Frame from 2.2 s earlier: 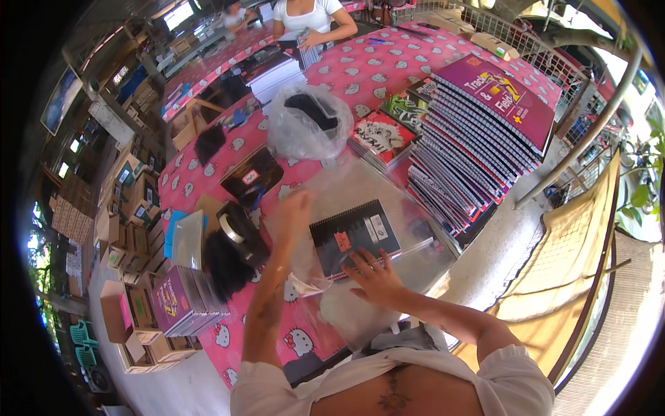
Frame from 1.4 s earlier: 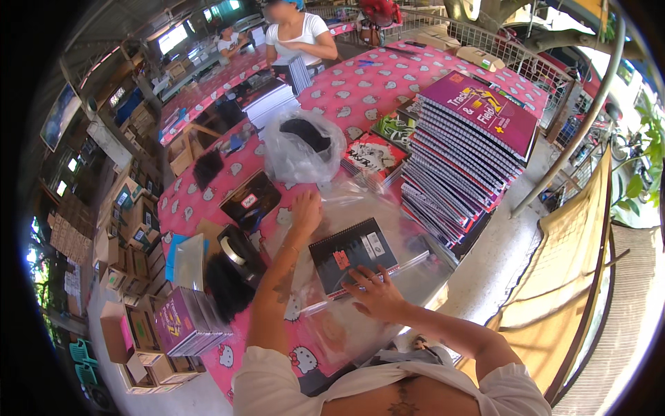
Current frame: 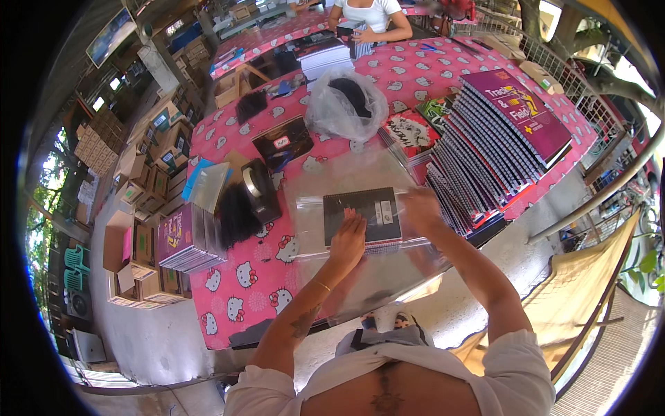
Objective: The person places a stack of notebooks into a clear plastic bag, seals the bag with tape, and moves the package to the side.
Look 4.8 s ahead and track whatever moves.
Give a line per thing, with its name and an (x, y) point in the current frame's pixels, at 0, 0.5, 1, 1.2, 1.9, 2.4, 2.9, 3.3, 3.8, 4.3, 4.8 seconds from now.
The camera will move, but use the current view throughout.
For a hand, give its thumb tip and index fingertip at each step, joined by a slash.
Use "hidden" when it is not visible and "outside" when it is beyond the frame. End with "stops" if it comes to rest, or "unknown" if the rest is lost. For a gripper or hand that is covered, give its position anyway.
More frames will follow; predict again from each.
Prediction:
stack of spiral notebooks: (363, 218) (360, 220) (364, 221) (354, 222) (352, 222) (352, 228) (338, 239) (326, 245) (329, 241) (340, 229) (340, 229)
clear plastic bag: (363, 220) (358, 223) (362, 223) (353, 225) (354, 222) (351, 224) (332, 233) (314, 244) (312, 238) (326, 226) (334, 216)
left hand: (361, 231)/(362, 221) (354, 245)/(351, 232) (261, 213)/(262, 211) (255, 224)/(254, 227) (357, 238)/(344, 240) (322, 248)/(322, 237) (261, 208)/(258, 209) (259, 219)/(260, 220) (273, 228)/(275, 219) (293, 214)/(293, 207) (291, 214)/(289, 208)
right hand: (403, 214)/(396, 198) (379, 254)/(375, 233) (381, 255)/(378, 231) (378, 255)/(375, 233) (369, 249)/(364, 225) (361, 177)/(364, 187) (360, 227)/(353, 209) (312, 245)/(299, 223) (300, 238)/(300, 209) (368, 195)/(364, 167) (367, 214)/(359, 180)

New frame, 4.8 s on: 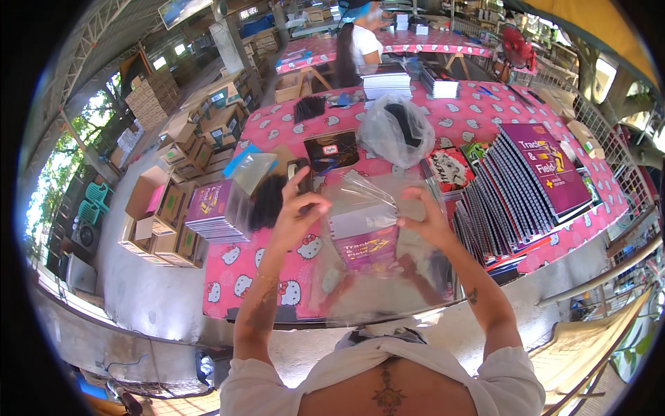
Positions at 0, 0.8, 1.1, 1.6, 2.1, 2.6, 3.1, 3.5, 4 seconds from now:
left hand: (327, 211)/(327, 206) (345, 204)/(338, 201) (333, 180)/(331, 171) (345, 211)/(353, 198) (348, 237)/(349, 208) (349, 220)/(343, 203) (302, 188)/(300, 190) (297, 207)/(297, 206) (357, 203)/(356, 196)
right hand: (393, 229)/(395, 198) (372, 199)/(367, 178) (353, 194)/(347, 186) (353, 199)/(347, 178) (373, 231)/(366, 205) (372, 221)/(370, 206) (367, 213)/(367, 205) (373, 210)/(373, 203) (375, 210)/(374, 202)

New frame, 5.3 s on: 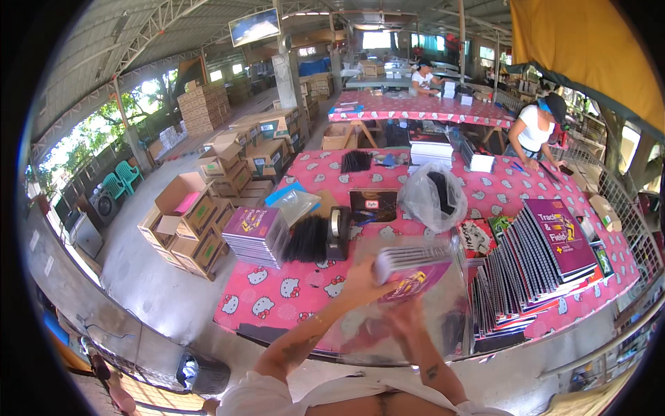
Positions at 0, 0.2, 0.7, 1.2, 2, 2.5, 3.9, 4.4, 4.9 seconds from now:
stack of spiral notebooks: (412, 271) (394, 289) (384, 282) (376, 290) (392, 290) (389, 291) (389, 300) (388, 292) (388, 289)
clear plastic bag: (412, 269) (397, 275) (381, 266) (369, 277) (388, 269) (390, 279) (391, 292) (388, 278) (389, 280)
left hand: (396, 290)/(384, 263) (364, 296)/(349, 272) (320, 238)/(320, 239) (322, 250)/(321, 250) (375, 264)/(381, 261) (400, 277)/(404, 274) (374, 296)/(382, 285) (386, 276)/(382, 263) (333, 243)/(326, 237)
right hand: (417, 292)/(396, 285) (411, 294)/(420, 274) (403, 265)/(409, 250) (365, 286)/(371, 275) (408, 304)/(426, 281) (398, 319)/(391, 288) (403, 299)/(398, 285) (403, 277)/(406, 265) (402, 278)/(404, 268)

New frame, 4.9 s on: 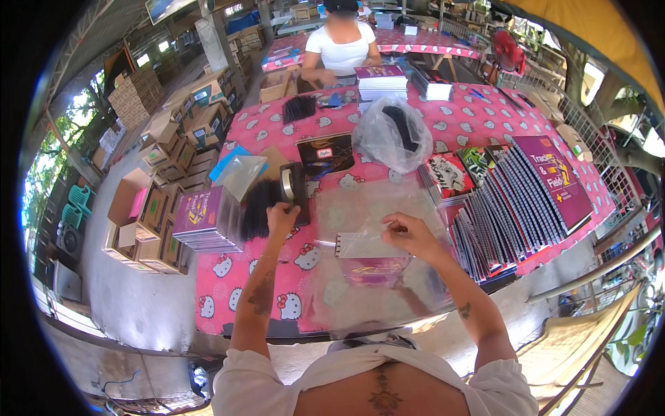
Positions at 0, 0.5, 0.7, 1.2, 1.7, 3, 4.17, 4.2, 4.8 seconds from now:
stack of spiral notebooks: (373, 256) (373, 256) (373, 256) (374, 258) (308, 216) (198, 201) stops
clear plastic bag: (374, 250) (377, 251) (372, 252) (373, 252) (312, 210) (198, 201) stops
stack of spiral notebooks: (552, 180) (552, 180) (552, 180) (552, 180) (552, 180) (560, 180) (239, 289) (237, 287) (230, 290)
left hand: (297, 204)/(288, 199) (279, 220)/(280, 220) (323, 208)/(321, 206) (357, 246)/(373, 232) (287, 233)/(277, 220) (522, 219)/(548, 185) (244, 306)/(226, 285) (244, 305)/(225, 285) (267, 304)/(229, 267)
right hand: (385, 236)/(385, 223) (384, 237)/(383, 222) (389, 236)/(390, 217) (390, 239)/(401, 209) (378, 227)/(391, 185) (567, 164)/(556, 167) (254, 299)/(256, 255) (252, 299)/(254, 254) (254, 301)/(252, 261)

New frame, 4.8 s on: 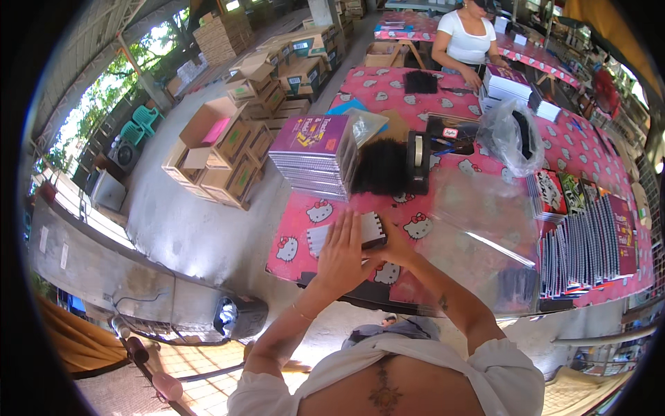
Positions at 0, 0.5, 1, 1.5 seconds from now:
stack of spiral notebooks: (347, 236) (393, 233) (499, 245) (502, 244)
left hand: (383, 260)/(361, 211) (376, 250)/(358, 226) (480, 237)/(463, 231) (481, 225)/(459, 221)
right hand: (362, 254)/(370, 213) (397, 243)/(418, 202) (509, 254)/(504, 258) (511, 252)/(515, 255)

